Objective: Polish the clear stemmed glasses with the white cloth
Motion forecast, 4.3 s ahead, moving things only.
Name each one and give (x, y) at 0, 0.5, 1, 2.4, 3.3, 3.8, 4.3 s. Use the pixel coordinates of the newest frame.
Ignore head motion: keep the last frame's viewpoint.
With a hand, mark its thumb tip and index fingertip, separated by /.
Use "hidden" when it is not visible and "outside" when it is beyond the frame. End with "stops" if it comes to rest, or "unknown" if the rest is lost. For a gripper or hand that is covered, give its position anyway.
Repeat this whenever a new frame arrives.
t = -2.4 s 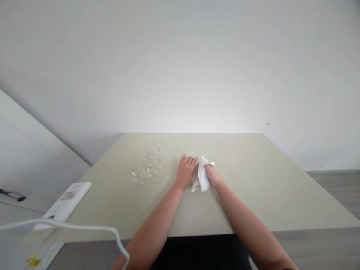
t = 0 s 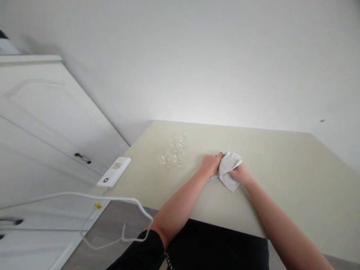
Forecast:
white cloth: (228, 169) (230, 167) (228, 167) hidden (231, 178) (230, 175) (230, 173)

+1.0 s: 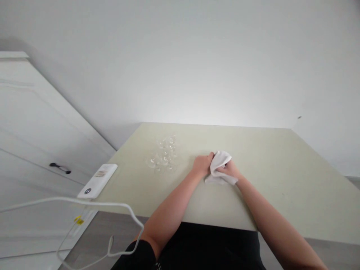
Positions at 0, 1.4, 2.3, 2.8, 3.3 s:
white cloth: (219, 167) hidden (223, 177) (222, 175) (221, 172)

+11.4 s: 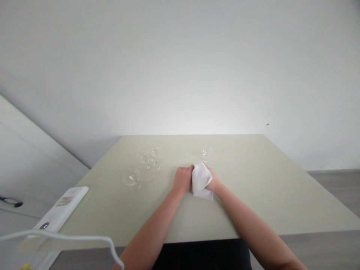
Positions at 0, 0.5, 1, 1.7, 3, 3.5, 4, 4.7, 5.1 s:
right hand: (197, 179)/(195, 174) (198, 173)/(195, 170) (198, 173)/(195, 171) (201, 178)/(200, 178) (199, 179)/(201, 181) stops

